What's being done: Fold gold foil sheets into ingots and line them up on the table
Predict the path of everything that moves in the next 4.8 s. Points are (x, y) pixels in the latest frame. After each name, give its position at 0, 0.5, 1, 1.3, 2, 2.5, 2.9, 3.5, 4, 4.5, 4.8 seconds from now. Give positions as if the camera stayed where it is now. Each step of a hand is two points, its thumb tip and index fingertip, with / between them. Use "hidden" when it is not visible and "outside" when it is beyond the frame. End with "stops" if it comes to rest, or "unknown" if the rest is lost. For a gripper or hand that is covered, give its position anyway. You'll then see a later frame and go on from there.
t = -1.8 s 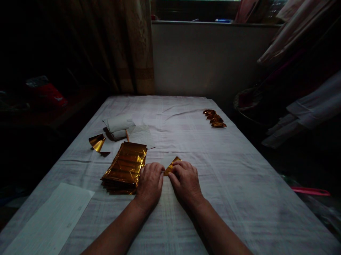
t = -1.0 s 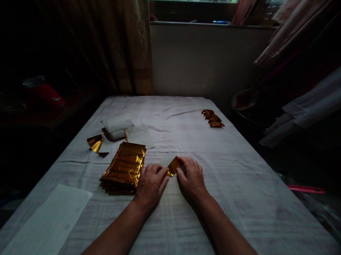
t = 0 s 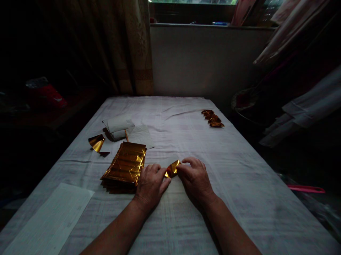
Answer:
left hand: (168, 178)/(167, 173) (165, 175)/(168, 169) (165, 180)/(172, 174) (166, 182)/(174, 173) (168, 181)/(175, 172) (167, 184)/(176, 176) stops
right hand: (180, 170)/(177, 168) (175, 172)/(170, 169) (179, 178)/(175, 176) (181, 178)/(177, 175) (180, 174)/(179, 175) (178, 171)/(180, 175) (180, 170)/(179, 172) (176, 168)/(179, 170) (176, 171)/(178, 170) (182, 171)/(179, 170) (177, 174)/(177, 171)

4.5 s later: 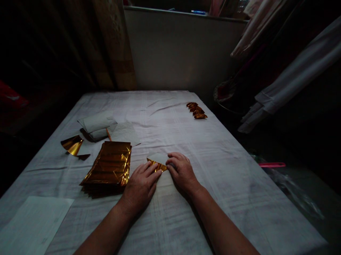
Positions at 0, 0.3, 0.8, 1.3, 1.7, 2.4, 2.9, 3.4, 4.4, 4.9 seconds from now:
left hand: (154, 179)/(162, 172) (154, 180)/(163, 171) (155, 177)/(162, 171) (151, 173)/(156, 164) (150, 172)/(153, 161) (154, 173)/(156, 165) (156, 173)/(155, 173) (154, 170)/(155, 164) (152, 170)/(152, 171) (151, 170)/(151, 173)
right hand: (169, 165)/(166, 165) (165, 169)/(165, 165) (165, 171)/(164, 169) (159, 171)/(161, 169) (160, 170)/(162, 169) (161, 172)/(164, 168) (166, 168)/(167, 171) (168, 164)/(169, 166) (167, 165)/(163, 159) (164, 180)/(163, 162)

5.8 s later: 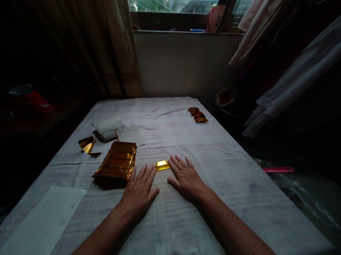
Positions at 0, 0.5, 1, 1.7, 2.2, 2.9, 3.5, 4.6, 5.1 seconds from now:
folded gold foil sheet: (163, 166) (162, 166) (164, 166) (166, 170) (166, 171) (169, 166) stops
left hand: (156, 187)/(157, 170) (157, 171)/(157, 167) (157, 169)/(158, 167) (156, 174)/(161, 173) (168, 173)/(162, 172) (168, 173)/(169, 174) (169, 174)/(169, 175) (171, 176)/(174, 174) (169, 175)/(173, 175)
right hand: (167, 178)/(167, 161) (168, 177)/(167, 161) (172, 176)/(168, 162) (179, 170)/(174, 160) (183, 171)/(173, 162) (180, 172)/(174, 172) (175, 169)/(171, 164) (175, 167)/(175, 156) (177, 161)/(177, 154)

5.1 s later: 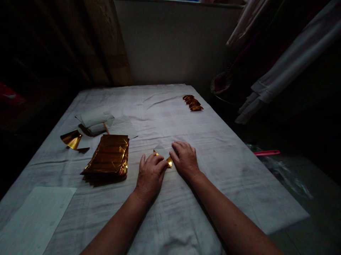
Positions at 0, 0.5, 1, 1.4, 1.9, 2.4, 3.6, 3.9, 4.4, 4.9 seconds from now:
folded gold foil sheet: (165, 157) (164, 159) (157, 157) (157, 157) (158, 157) (158, 156) (162, 156) (164, 158) (163, 160) (165, 164)
left hand: (165, 166)/(168, 166) (161, 165)/(163, 162) (157, 164)/(157, 153) (156, 167)/(157, 155) (156, 166)/(158, 156) (157, 163)/(157, 157) (162, 161)/(156, 159) (161, 162)/(157, 160) (154, 165)/(156, 160) (153, 174)/(157, 165)
right hand: (172, 151)/(171, 145) (168, 166)/(168, 165) (163, 165)/(162, 162) (162, 164)/(161, 161) (161, 168)/(159, 156) (164, 164)/(159, 156) (166, 162)/(168, 161) (172, 157)/(169, 158) (171, 159)/(169, 159) (171, 161)/(169, 160)

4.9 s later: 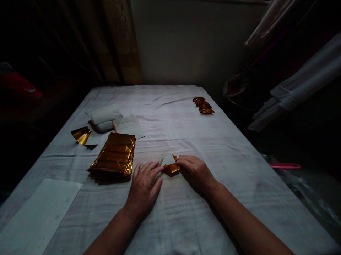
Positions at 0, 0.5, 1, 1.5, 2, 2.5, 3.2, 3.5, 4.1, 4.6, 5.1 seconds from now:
folded gold foil sheet: (171, 168) (171, 169) (171, 167) (170, 167) (169, 162) (169, 160) (168, 160) (170, 159) (170, 160) (164, 156) (163, 158)
left hand: (158, 177)/(163, 168) (159, 179)/(163, 165) (164, 177)/(167, 162) (162, 173)/(165, 164) (164, 166)/(165, 168) (163, 163)/(163, 162) (161, 162)/(162, 161) (161, 162)/(163, 159) (168, 182)/(165, 162) (162, 172)/(162, 156) (163, 174)/(161, 158)
right hand: (178, 165)/(175, 165) (182, 168)/(175, 165) (182, 168)/(175, 165) (179, 167)/(175, 165) (177, 160)/(176, 163) (175, 156)/(176, 157) (168, 152)/(173, 142) (177, 151)/(182, 141) (176, 151)/(181, 141) (166, 167)/(162, 155) (161, 166)/(160, 152)

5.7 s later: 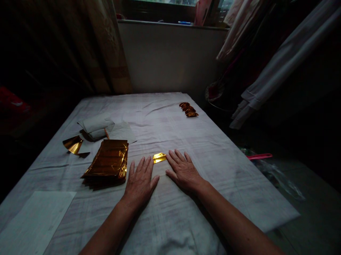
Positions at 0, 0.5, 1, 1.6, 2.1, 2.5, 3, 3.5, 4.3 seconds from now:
folded gold foil sheet: (159, 157) (162, 157) (160, 157) (159, 153) (148, 143) stops
left hand: (156, 174)/(155, 160) (159, 165)/(160, 155) (156, 171)/(156, 157) (154, 158)/(154, 156) (142, 144)/(143, 142) (144, 145)/(144, 144) (144, 145)/(143, 143) (144, 148)/(143, 141) (145, 146)/(145, 144)
right hand: (166, 170)/(165, 156) (166, 169)/(165, 156) (166, 169)/(165, 156) (165, 155)/(162, 152) (154, 144)/(151, 141) (155, 142)/(152, 141) (155, 142)/(152, 140) (156, 143)/(153, 142) (155, 142)/(153, 143)

